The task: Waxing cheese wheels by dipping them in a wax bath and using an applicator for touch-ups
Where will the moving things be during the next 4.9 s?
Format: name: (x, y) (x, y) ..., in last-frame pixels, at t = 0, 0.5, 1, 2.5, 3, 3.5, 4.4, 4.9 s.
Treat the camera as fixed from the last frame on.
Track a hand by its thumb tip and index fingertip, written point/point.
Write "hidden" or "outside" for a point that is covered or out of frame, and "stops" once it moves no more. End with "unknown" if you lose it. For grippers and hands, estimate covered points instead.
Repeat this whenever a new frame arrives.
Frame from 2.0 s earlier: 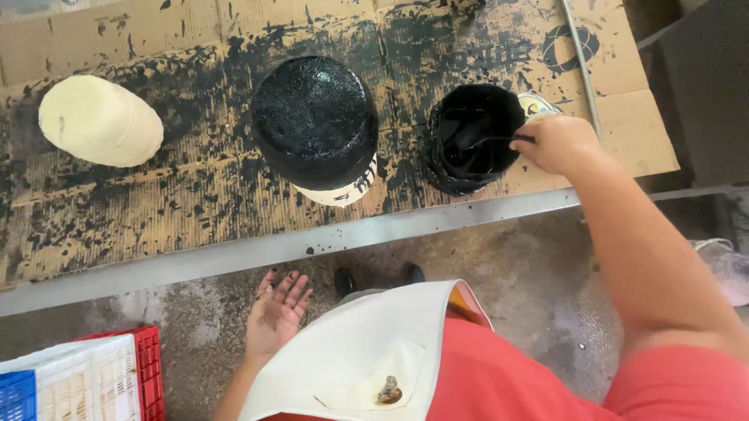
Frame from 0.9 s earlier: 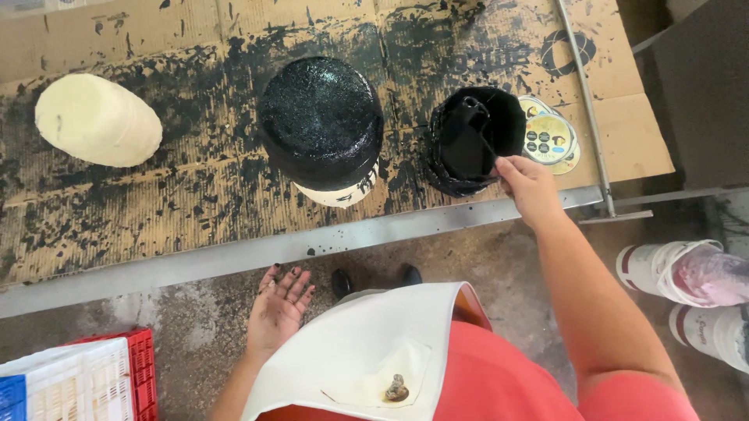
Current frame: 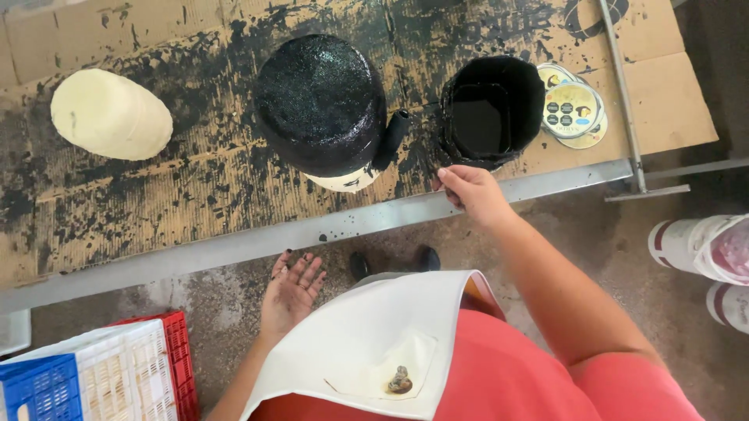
small black paint roller: (407, 152) (382, 184) (407, 155) (355, 190) (383, 181) (415, 134) (350, 183) (351, 202)
left hand: (285, 271)/(290, 257) (286, 271)/(287, 257) (286, 271)/(287, 254) (298, 270)/(300, 252) (293, 274)/(295, 258) (297, 272)/(298, 258) (265, 265)/(272, 253) (241, 252)/(251, 239)
right hand: (439, 172)/(437, 185) (412, 215)/(416, 209) (425, 192)/(420, 189) (392, 209)/(393, 202) (418, 202)/(421, 196) (446, 164)/(450, 156) (381, 216)/(379, 213) (367, 241)/(374, 240)

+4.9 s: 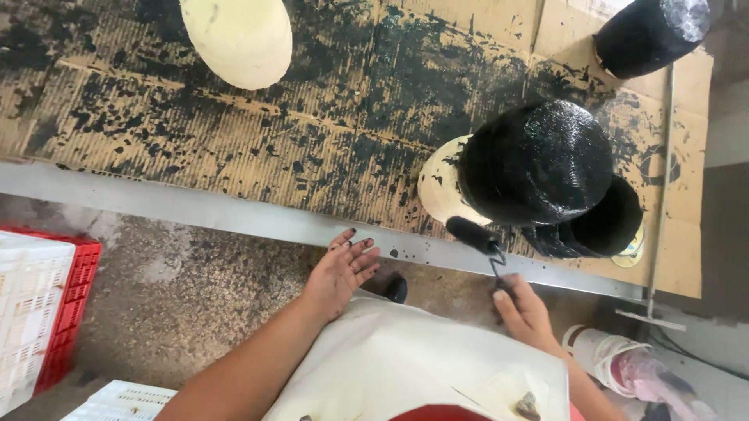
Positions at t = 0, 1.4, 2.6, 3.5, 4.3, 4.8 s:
small black paint roller: (489, 249) (617, 237) (614, 251) (580, 256) (592, 255) (592, 255)
black waxed cheese wheel: (536, 163) (536, 163) (536, 163) (536, 163) (517, 164) (508, 173)
left hand: (345, 247)/(351, 235) (340, 217)/(351, 215) (423, 205)/(433, 196) (455, 181)/(449, 189) (389, 172)/(393, 182) (374, 158)/(378, 167)
right hand: (500, 294)/(497, 293) (622, 295)/(600, 296) (609, 280)/(595, 282) (576, 286)/(573, 278) (540, 185)/(510, 187) (538, 177)/(507, 182)

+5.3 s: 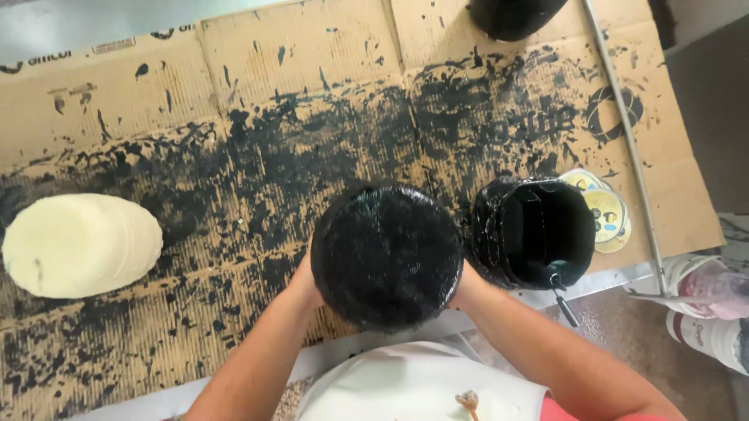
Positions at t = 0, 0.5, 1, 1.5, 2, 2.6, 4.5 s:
black waxed cheese wheel: (386, 256) (392, 262) (392, 261) (406, 225) (428, 69) (426, 10) (414, 7)
left hand: (297, 242)/(317, 233) (280, 238)/(324, 235) (292, 227)/(342, 225) (309, 173)/(360, 173) (365, 0)/(391, 32) outside (266, 369)/(247, 369)
right hand: (452, 220)/(427, 226) (456, 229)/(431, 230) (458, 228)/(431, 226) (466, 201)/(450, 202) (493, 56)/(468, 72) (485, 4)/(461, 20) (712, 184)/(710, 204)

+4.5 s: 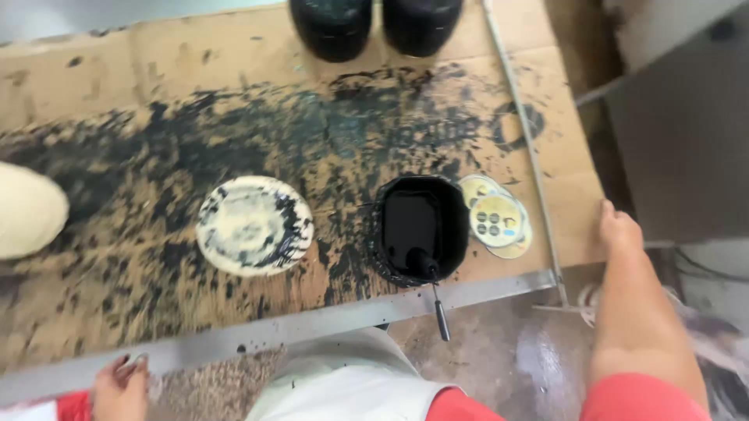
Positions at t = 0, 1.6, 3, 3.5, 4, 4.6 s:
wax-splattered cardboard sheet: (170, 158) (170, 158) (170, 158) (170, 158) (181, 176) (165, 185)
left hand: (142, 357)/(125, 356) (179, 392)/(162, 390) outside outside outside outside
right hand: (607, 199)/(613, 220) (582, 233)/(567, 232) (139, 397)/(148, 395) (50, 358)/(69, 358) (78, 335)/(117, 336) (50, 343)/(97, 346)

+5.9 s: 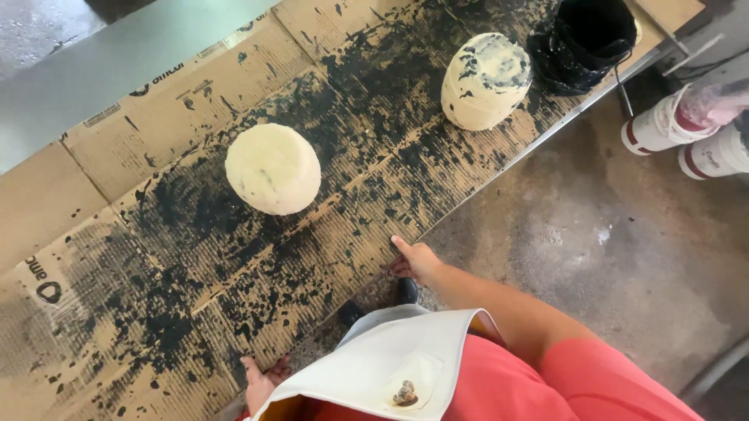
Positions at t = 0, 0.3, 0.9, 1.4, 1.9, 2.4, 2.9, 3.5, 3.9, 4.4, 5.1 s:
small black paint roller: (617, 72) (617, 72) (617, 72) (617, 72) (617, 72) (617, 72) (617, 72) (626, 65) (630, 15) (601, 33) (639, 4)
pale cream cheese wheel: (273, 168) (273, 168) (273, 168) (305, 177) (379, 197) (523, 27) (535, 21) (543, 6) stops
left hand: (243, 358)/(269, 351) (243, 356)/(275, 355) (252, 223)/(248, 221) (305, 191)/(260, 182) (367, 198)/(335, 191) (545, 44)/(473, 14) (567, 48)/(495, 7) (569, 30)/(506, 0) (533, 77)/(495, 44) (523, 106)/(481, 95) (536, 96)/(495, 84)
right hand: (393, 237)/(394, 255) (392, 237)/(391, 264) (376, 153)/(375, 157) (345, 122)/(346, 144) (390, 140)/(387, 157) outside outside (633, 81)/(628, 79) (669, 13)/(653, 10) (632, 29)/(615, 27) outside/(663, 1)

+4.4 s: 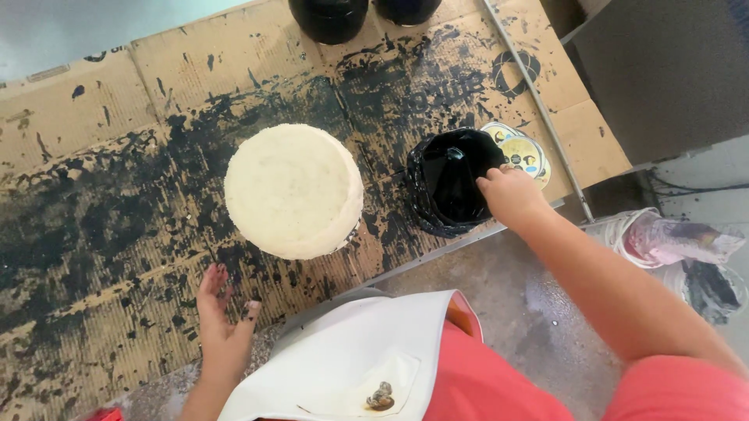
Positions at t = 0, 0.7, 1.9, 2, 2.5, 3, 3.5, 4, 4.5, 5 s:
small black paint roller: (466, 185) (484, 184) (482, 178) (480, 178) (276, 200) (264, 183) (291, 125) (354, 153) (318, 238) (374, 222)
left hand: (249, 299)/(212, 267) (265, 293)/(232, 259) (273, 291)/(235, 259) (271, 290)/(237, 259) (246, 301)/(212, 268) (199, 319)/(176, 287) (179, 325)/(167, 291) (177, 323)/(167, 288) (190, 317)/(182, 278) (201, 310)/(184, 272)
right hand: (494, 194)/(482, 184) (522, 191)/(509, 189) (517, 205)/(508, 194) (522, 203)/(511, 190) (359, 183)/(330, 182) (352, 169)/(331, 163) (359, 128)/(352, 123) (419, 162)/(410, 156) (393, 263)/(389, 244) (414, 248)/(407, 231)

